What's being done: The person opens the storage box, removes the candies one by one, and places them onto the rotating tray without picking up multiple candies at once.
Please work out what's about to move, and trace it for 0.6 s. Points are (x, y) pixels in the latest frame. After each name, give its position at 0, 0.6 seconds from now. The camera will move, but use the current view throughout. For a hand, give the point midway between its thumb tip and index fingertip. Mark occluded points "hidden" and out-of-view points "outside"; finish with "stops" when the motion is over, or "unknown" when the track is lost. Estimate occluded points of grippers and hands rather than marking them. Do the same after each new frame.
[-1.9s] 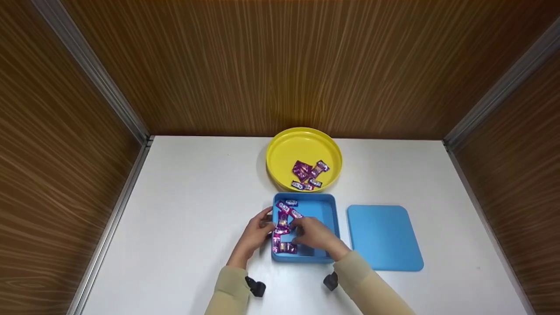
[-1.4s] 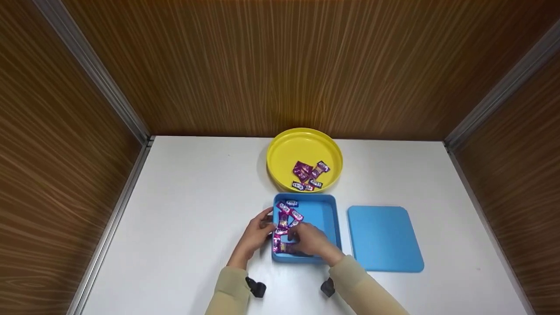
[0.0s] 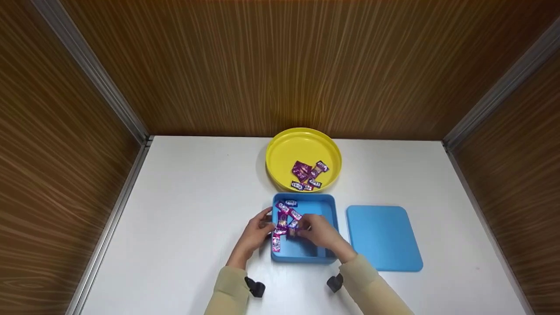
purple wrapped candy: (295, 232) (309, 199)
right hand: (302, 227) (317, 195)

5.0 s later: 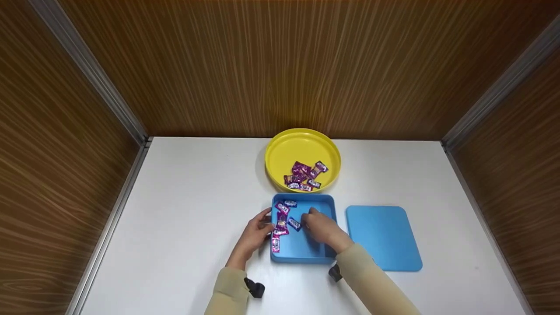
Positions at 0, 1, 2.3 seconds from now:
pink wrapped candy: hidden (308, 219) (327, 177)
right hand: (308, 222) (308, 219) (331, 176)

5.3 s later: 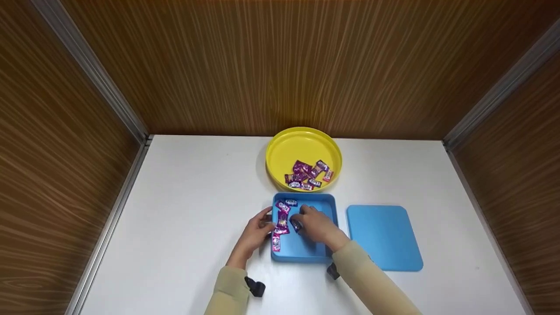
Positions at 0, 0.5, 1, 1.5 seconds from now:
dark purple wrapped candy: (297, 225) (299, 225) (300, 220) (308, 206)
right hand: (298, 222) (300, 223) (303, 218) (312, 204)

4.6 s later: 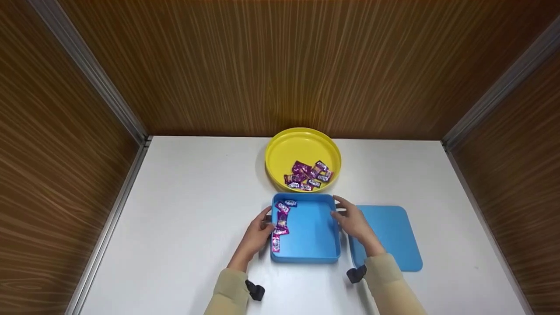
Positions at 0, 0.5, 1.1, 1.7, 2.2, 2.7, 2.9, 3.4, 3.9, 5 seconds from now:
purple wrapped candy: (282, 220) (282, 220) (282, 220) hidden hidden (295, 224) (296, 224) (301, 226) (297, 220) (275, 179)
left hand: (277, 213) (277, 213) (282, 208) (302, 216) (306, 221) (304, 227) (302, 231) (306, 227) (302, 218) (280, 176)

